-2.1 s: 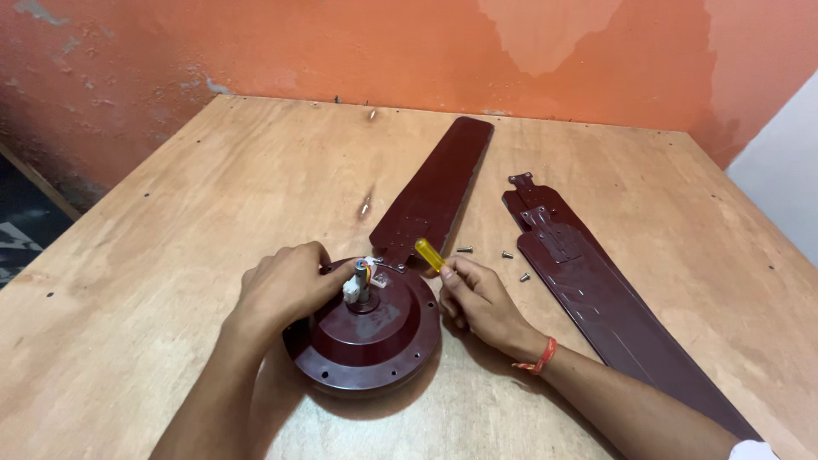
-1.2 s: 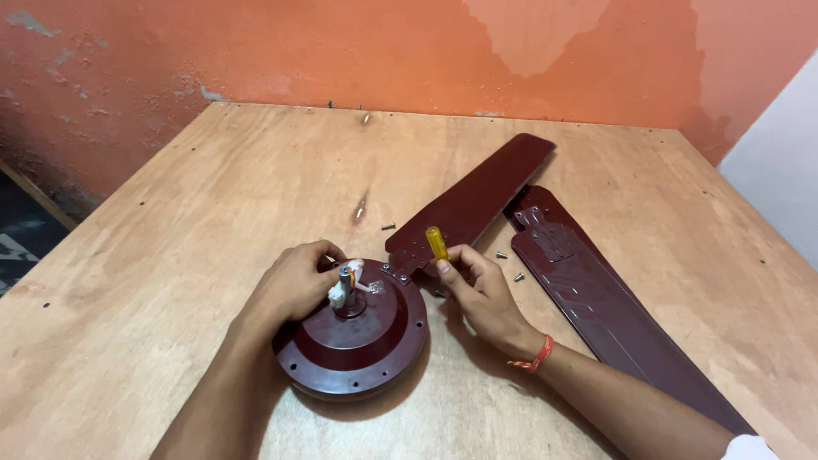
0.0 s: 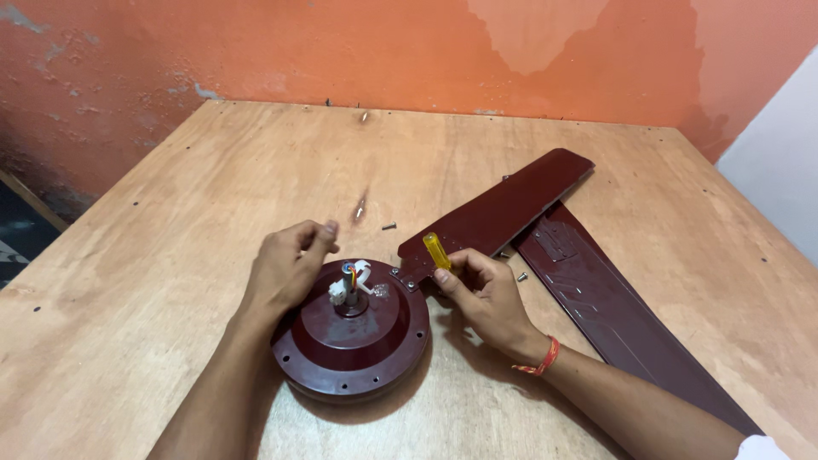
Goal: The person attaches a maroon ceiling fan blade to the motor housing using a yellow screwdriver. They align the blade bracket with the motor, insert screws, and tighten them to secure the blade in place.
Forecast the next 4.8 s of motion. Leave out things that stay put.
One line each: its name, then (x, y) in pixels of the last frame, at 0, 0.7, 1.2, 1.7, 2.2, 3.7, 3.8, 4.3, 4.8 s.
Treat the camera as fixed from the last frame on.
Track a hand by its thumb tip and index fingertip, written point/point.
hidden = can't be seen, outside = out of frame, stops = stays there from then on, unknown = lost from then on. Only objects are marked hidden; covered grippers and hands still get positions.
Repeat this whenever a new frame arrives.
yellow screwdriver: (444, 263) (464, 245) (456, 244) (438, 241) (436, 243) (418, 250) stops
maroon fan blade: (498, 213) (504, 223) (517, 232) stops
left hand: (335, 223)/(332, 246) (349, 258)/(323, 262) (350, 266)/(336, 258) stops
right hand: (439, 273)/(437, 274) (458, 252)/(458, 261) (447, 251)/(442, 248) (428, 242)/(427, 248) (428, 244)/(422, 240) (424, 252)/(406, 256) (420, 253)/(405, 258) (413, 259)/(409, 262) (417, 259)/(402, 260)

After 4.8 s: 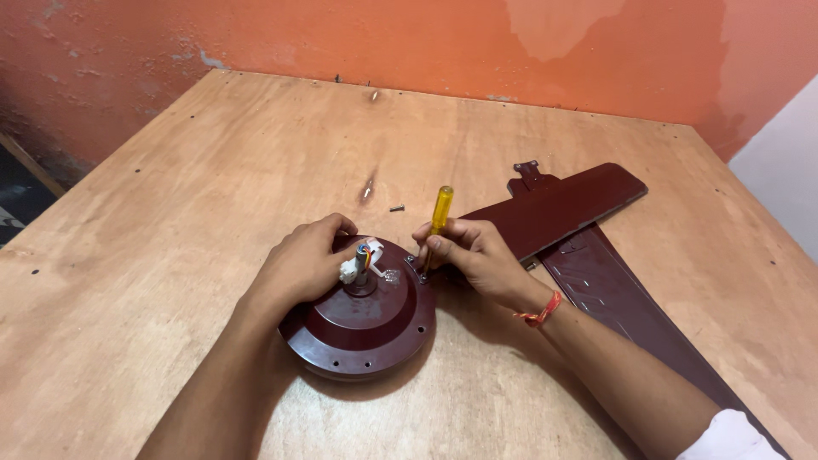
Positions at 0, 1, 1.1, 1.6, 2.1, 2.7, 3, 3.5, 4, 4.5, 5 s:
yellow screwdriver: (436, 229) (438, 227) (441, 227) (431, 230) (435, 231) (428, 231) (430, 230) (428, 227) (429, 228) (453, 204) (456, 206)
left hand: (367, 242)/(348, 234) (367, 241)/(347, 234) (367, 242)/(347, 234) (366, 242)/(346, 235) (366, 242)/(347, 234) (365, 242)/(347, 235) (367, 242)/(347, 234) (367, 242)/(347, 235) (368, 241)/(347, 234) (364, 241)/(345, 233) (424, 246)/(418, 226)
right hand: (432, 239)/(416, 240) (442, 231)/(420, 236) (440, 228)/(421, 234) (437, 232)/(417, 236) (432, 238)/(418, 230) (434, 238)/(412, 237) (430, 239)/(426, 238) (436, 233)/(415, 233) (435, 235)/(418, 237) (460, 210)/(442, 211) (461, 208)/(447, 209)

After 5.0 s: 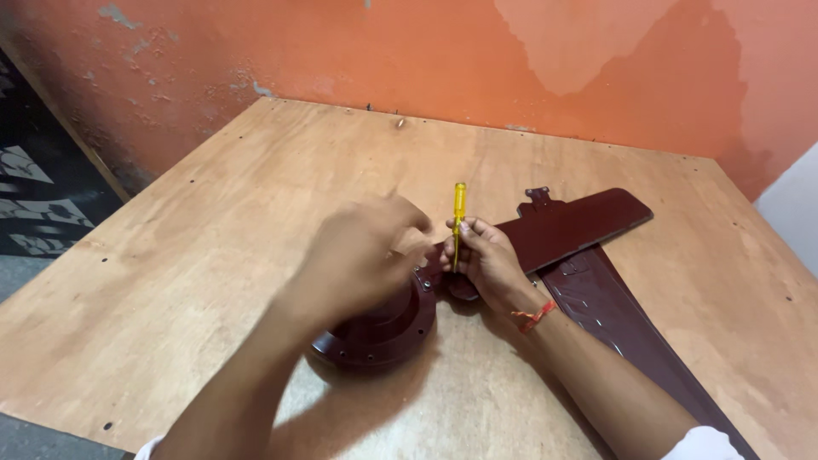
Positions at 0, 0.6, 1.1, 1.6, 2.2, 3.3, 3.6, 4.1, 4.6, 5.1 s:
left hand: (416, 252)/(413, 235) (432, 272)/(420, 274) (430, 278)/(425, 274) (426, 283)/(420, 274) (425, 287)/(425, 276) (428, 286)/(429, 274) (427, 277)/(429, 267) (425, 285)/(429, 274) (425, 286)/(426, 277) (428, 279)/(426, 275)

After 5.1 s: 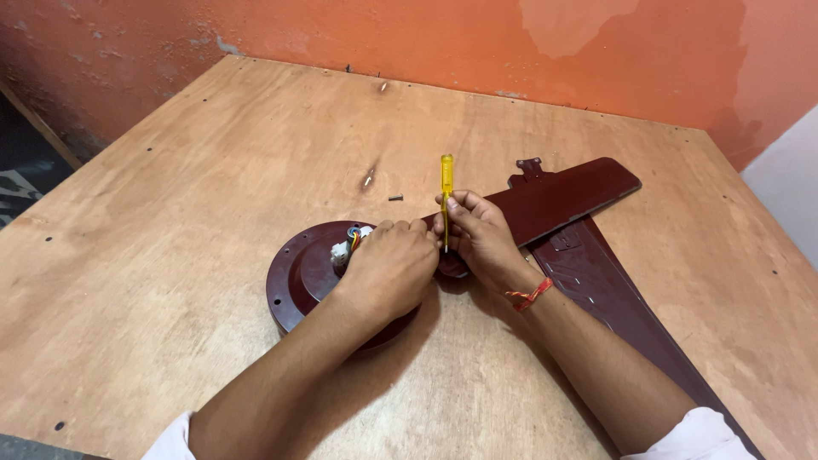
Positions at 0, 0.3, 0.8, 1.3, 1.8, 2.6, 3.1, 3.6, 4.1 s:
left hand: (418, 259)/(415, 253) (427, 259)/(415, 248) (417, 264)/(413, 250) (419, 261)/(415, 247) (424, 259)/(414, 248) (435, 242)/(436, 235) (329, 159)/(324, 158) (332, 198)/(332, 193) (330, 196)/(335, 199)

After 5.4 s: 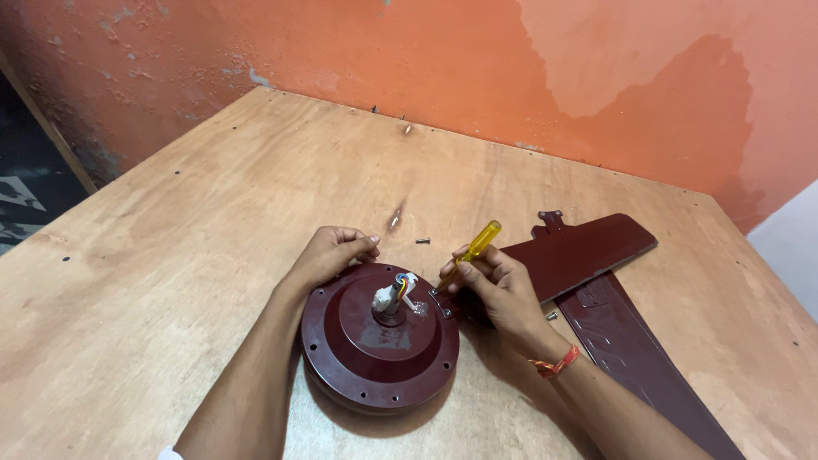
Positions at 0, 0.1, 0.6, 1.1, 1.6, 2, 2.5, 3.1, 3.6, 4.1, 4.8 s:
yellow screwdriver: (469, 253) (469, 252) (471, 254) (474, 256) (476, 257) (472, 260) (474, 256) (478, 262) (477, 264) (472, 260) (489, 251)
right hand: (463, 264)/(453, 258) (463, 265)/(451, 260) (463, 267)/(453, 255) (466, 267)/(458, 257) (468, 269)/(465, 255) (465, 272)/(456, 267) (464, 269)/(452, 262) (461, 266)/(454, 265) (466, 269)/(456, 267) (469, 268)/(449, 265) (493, 255)/(473, 251)

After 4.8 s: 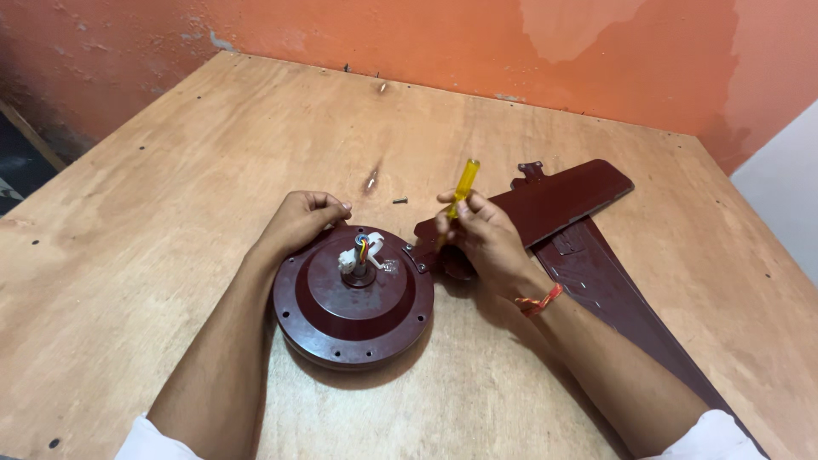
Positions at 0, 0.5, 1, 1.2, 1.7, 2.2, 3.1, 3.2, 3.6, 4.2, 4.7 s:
yellow screwdriver: (458, 201) (430, 230) (430, 243) stops
right hand: (462, 204)/(442, 202) (416, 244)/(417, 235) (409, 247)/(421, 240) (412, 250)/(417, 237) (408, 252)/(416, 237) (411, 248)/(415, 238) (417, 247)/(409, 237) (405, 247)/(411, 234) (413, 247)/(409, 237) (408, 247)/(417, 235) (409, 250)/(418, 242)

